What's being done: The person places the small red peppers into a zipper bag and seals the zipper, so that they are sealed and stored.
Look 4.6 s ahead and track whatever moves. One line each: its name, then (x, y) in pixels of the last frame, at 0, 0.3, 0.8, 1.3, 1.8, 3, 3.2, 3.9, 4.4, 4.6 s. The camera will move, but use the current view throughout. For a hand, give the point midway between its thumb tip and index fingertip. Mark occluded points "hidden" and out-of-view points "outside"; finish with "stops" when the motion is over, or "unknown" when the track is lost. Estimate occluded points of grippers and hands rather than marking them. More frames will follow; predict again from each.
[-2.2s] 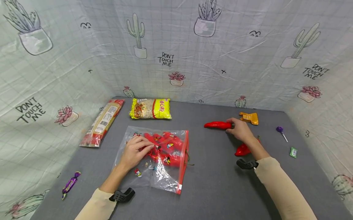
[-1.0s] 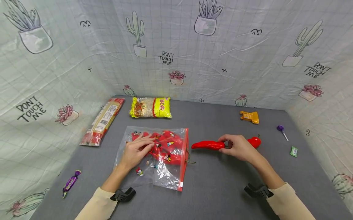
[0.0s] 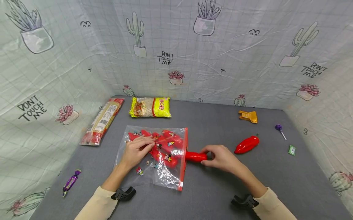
small red pepper: (190, 156) (182, 156) (175, 154) (171, 153) (170, 153) hidden hidden hidden hidden hidden
small red pepper: (247, 145) (247, 145) (247, 145) (247, 145) (247, 145) (247, 145) (246, 143) (229, 144) (208, 156) (202, 160)
right hand: (200, 160) (191, 161) (182, 158) (178, 159) (181, 156) (254, 142) (254, 143) (238, 147) (218, 160) (211, 163)

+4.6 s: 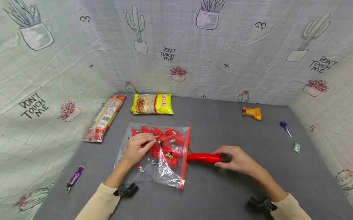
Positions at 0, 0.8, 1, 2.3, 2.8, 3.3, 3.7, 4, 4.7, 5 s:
clear zipper bag with red seal: (154, 155) (154, 155) (154, 154) (153, 155) (154, 155) (151, 157) (152, 157) (152, 157) (155, 154) (167, 145)
small red pepper: (204, 158) (186, 158) (179, 157) (172, 154) hidden hidden hidden hidden hidden hidden
left hand: (155, 142) (155, 141) (155, 142) (155, 141) (156, 142) (157, 148) (173, 173) (181, 188) (180, 181) (165, 162)
right hand: (213, 161) (194, 163) (188, 163) (193, 140) (191, 132) (189, 132) (189, 132) (188, 132) (193, 132) (207, 126)

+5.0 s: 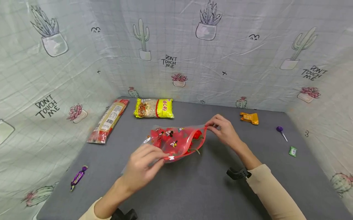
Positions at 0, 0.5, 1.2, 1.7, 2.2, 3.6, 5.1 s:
clear zipper bag with red seal: (168, 144) (186, 121) (189, 135) (190, 132) (193, 134) (194, 135) (199, 113)
left hand: (166, 158) (144, 105) (152, 115) (156, 111) (163, 108) (158, 110) (160, 96)
right hand: (205, 128) (229, 102) (232, 110) (222, 102) (170, 109) (175, 111) (240, 101)

